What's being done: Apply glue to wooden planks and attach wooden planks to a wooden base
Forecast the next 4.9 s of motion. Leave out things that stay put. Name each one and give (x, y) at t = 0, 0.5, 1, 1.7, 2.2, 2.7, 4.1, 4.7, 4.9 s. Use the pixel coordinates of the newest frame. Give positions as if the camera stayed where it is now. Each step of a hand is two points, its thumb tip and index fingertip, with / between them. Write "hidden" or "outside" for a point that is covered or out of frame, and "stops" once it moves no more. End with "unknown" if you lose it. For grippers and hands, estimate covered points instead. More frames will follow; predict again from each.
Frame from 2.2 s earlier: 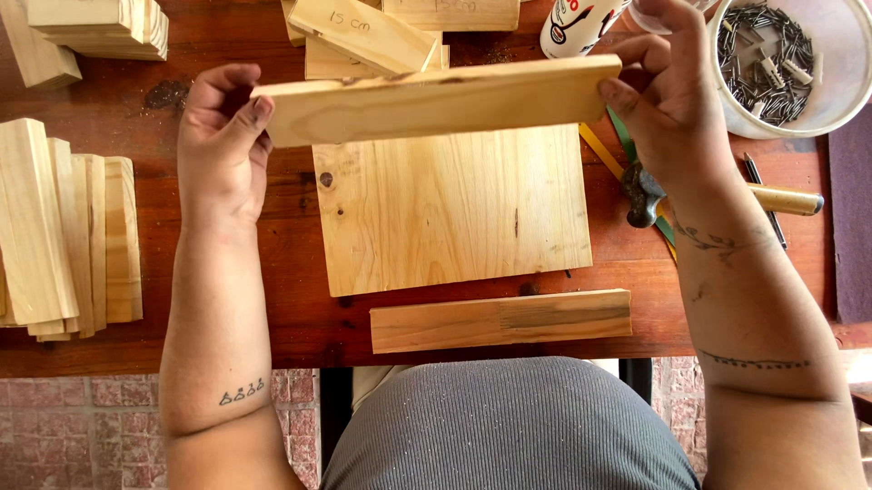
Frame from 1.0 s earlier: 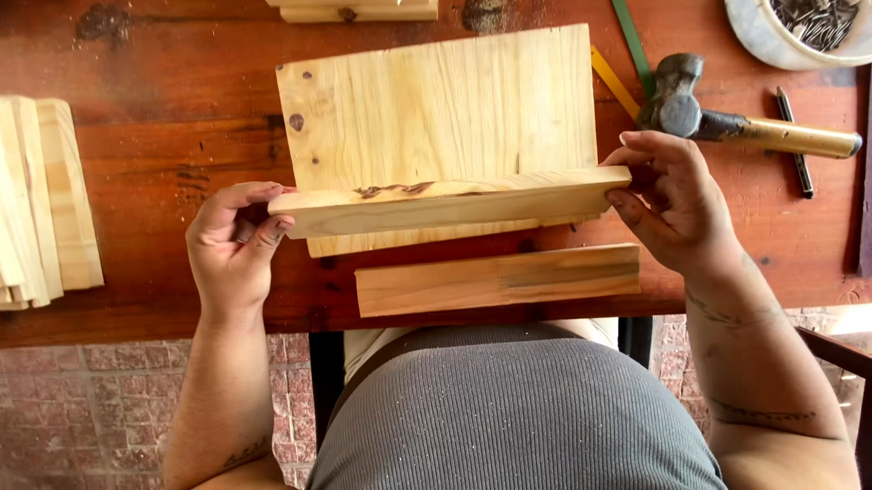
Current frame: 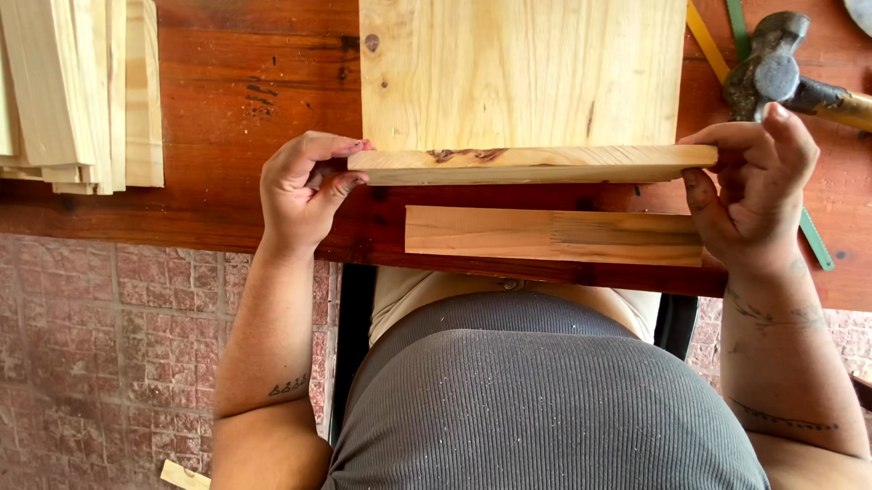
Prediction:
left hand: (363, 171)/(354, 152) (367, 174)/(352, 158) (370, 176)/(356, 161) (370, 175)/(354, 168) (369, 175)/(351, 173) (367, 173)/(352, 173) (374, 178)/(349, 169) (381, 189)/(349, 170) (369, 179)/(349, 169)
right hand: (695, 171)/(767, 117) (697, 172)/(776, 119) (698, 176)/(785, 118) (694, 178)/(774, 117) (682, 180)/(772, 102) (681, 183)/(758, 104) stops

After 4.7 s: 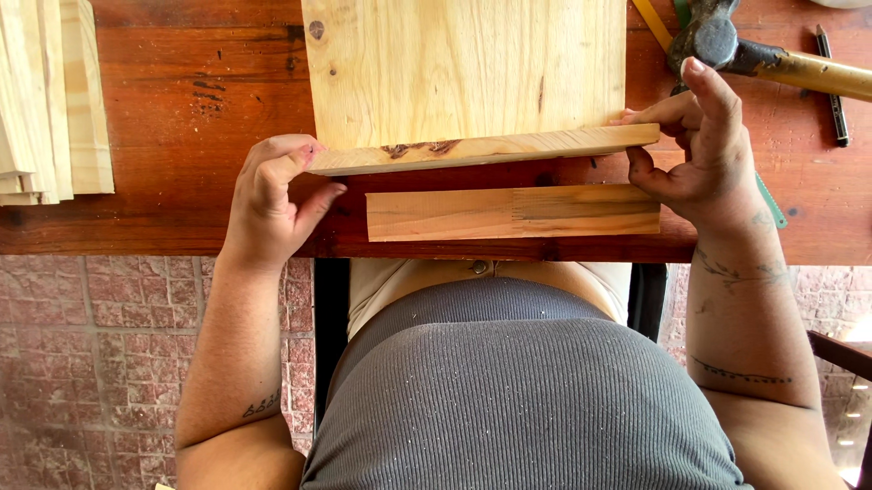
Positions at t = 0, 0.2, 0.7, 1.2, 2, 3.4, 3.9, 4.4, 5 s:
left hand: (340, 179)/(303, 161) (327, 169)/(302, 159) (332, 171)/(303, 161) (330, 171)/(301, 161) (329, 170)/(303, 159) (338, 179)/(306, 145) (404, 156)/(442, 145) stops
right hand: (633, 149)/(689, 67) (632, 148)/(689, 65) (627, 146)/(692, 74) (629, 142)/(683, 74) (630, 140)/(678, 75) (613, 161)/(695, 68) (573, 206)/(561, 175) (482, 244)/(470, 168) (531, 235)/(527, 162)

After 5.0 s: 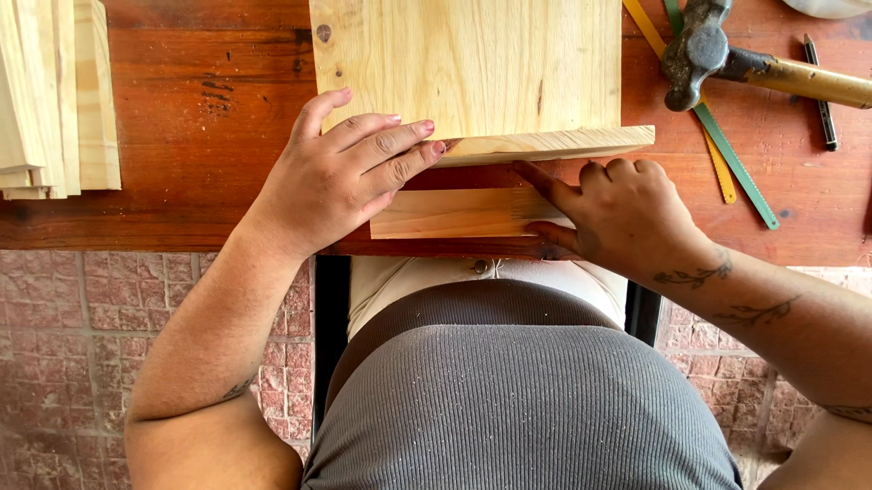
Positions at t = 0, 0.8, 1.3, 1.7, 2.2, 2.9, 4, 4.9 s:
left hand: (402, 155)/(442, 143) (388, 147)/(442, 142) (395, 144)/(442, 142) (377, 163)/(406, 131) (344, 156)/(348, 141) (333, 157)/(338, 143) stops
right hand: (529, 232)/(526, 159) (573, 219)/(565, 156) (633, 207)/(627, 160) (652, 150)/(646, 123) (623, 149)/(626, 132) (617, 145)/(624, 132) (619, 141)/(643, 128) (617, 142)/(641, 129)

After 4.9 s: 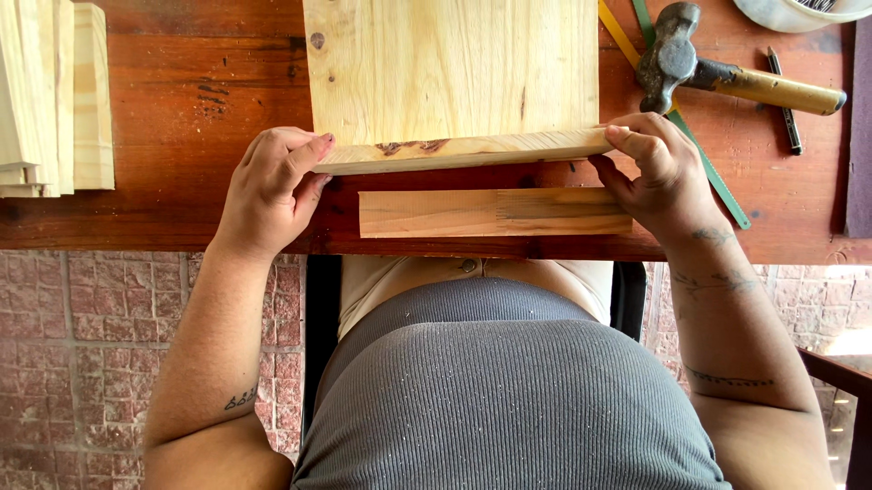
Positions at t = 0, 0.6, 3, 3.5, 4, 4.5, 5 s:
left hand: (321, 165)/(325, 141) (323, 168)/(326, 140) outside unknown

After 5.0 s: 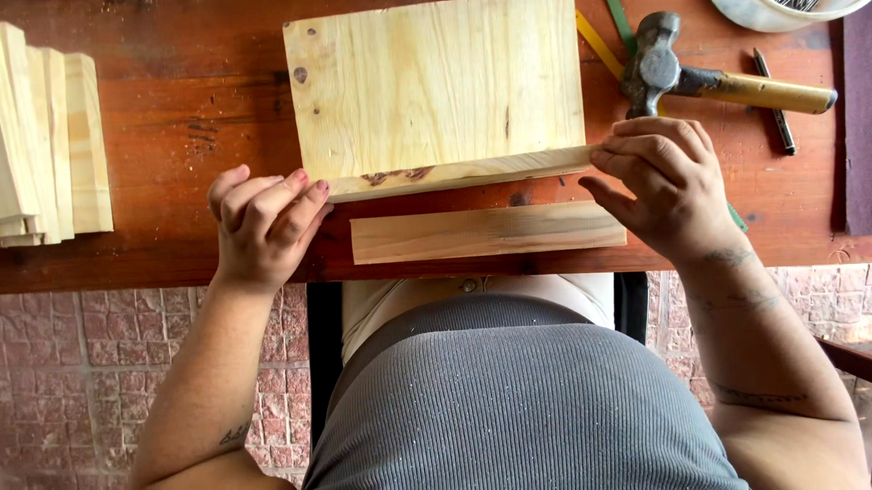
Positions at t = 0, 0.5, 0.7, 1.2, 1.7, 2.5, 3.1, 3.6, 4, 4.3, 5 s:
pale wooden plank with dark knots on its edge: (456, 174) (460, 174) (460, 174) (459, 175) (456, 173) (452, 173) (453, 176) (461, 200) (440, 196) (467, 123) (528, 49)
wide rectangular wooden base board: (436, 90) (436, 90) (436, 90) (436, 90) (436, 90) (436, 90) (436, 95) (425, 113) (407, 106) (389, 71) (387, 51)
left hand: (325, 182)/(322, 187) (323, 184)/(324, 190) (323, 184)/(323, 191) (326, 188)/(321, 189) (332, 196)/(324, 181) (312, 229)/(281, 175) (234, 109)/(279, 91) (284, 116)/(292, 98) (262, 111)/(283, 95) (233, 126)/(249, 104) (402, 182)/(372, 148)
right hand: (579, 171)/(593, 156) (570, 168)/(600, 156) (571, 161)/(601, 156) (599, 153)/(596, 161) (594, 153)/(598, 158) (612, 152)/(613, 145) (626, 102)/(594, 84) (636, 108)/(600, 91) (666, 93)/(604, 71) (643, 134)/(634, 73) (445, 192)/(446, 159)

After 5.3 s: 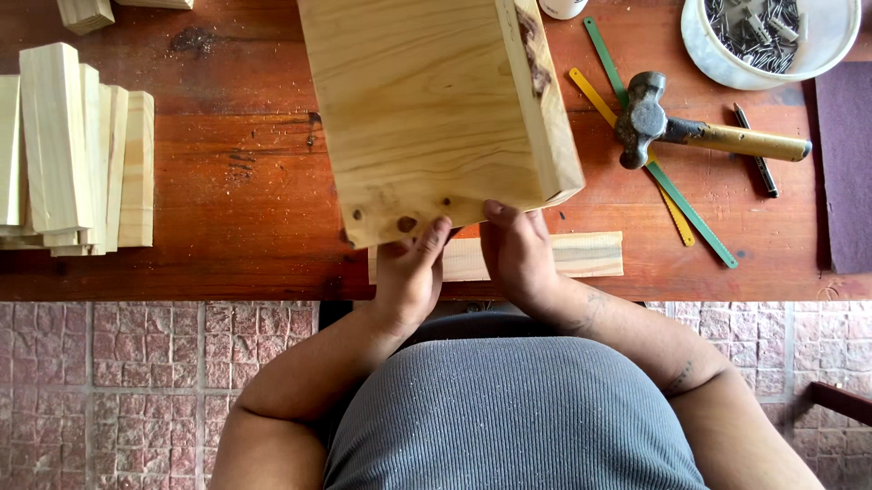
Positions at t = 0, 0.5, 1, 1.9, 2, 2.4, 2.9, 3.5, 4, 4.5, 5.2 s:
pale wooden plank with dark knots on its edge: (537, 75) (504, 28) (464, 33) (431, 44) stops
wide rectangular wooden base board: (425, 95) (437, 128) (464, 149) (440, 136) stops
left hand: (443, 215)/(413, 178) (367, 229)/(381, 230) (298, 152)/(306, 147) (315, 150)/(306, 166) (320, 150)/(314, 147) (304, 98)/(297, 57) (316, 82)/(306, 70) (313, 80)/(303, 83) (315, 87)/(303, 70) (343, 84)/(353, 28) (339, 84)/(353, 29)
right hand: (489, 199)/(503, 161) (595, 151)/(576, 143) (618, 94)/(625, 108) (572, 131)/(583, 80) (569, 135)/(577, 90) (558, 65)/outside (560, 65)/outside (566, 61)/(553, 33) (553, 55)/(563, 5) (542, 66)/(496, 9) (543, 74)/(497, 12)

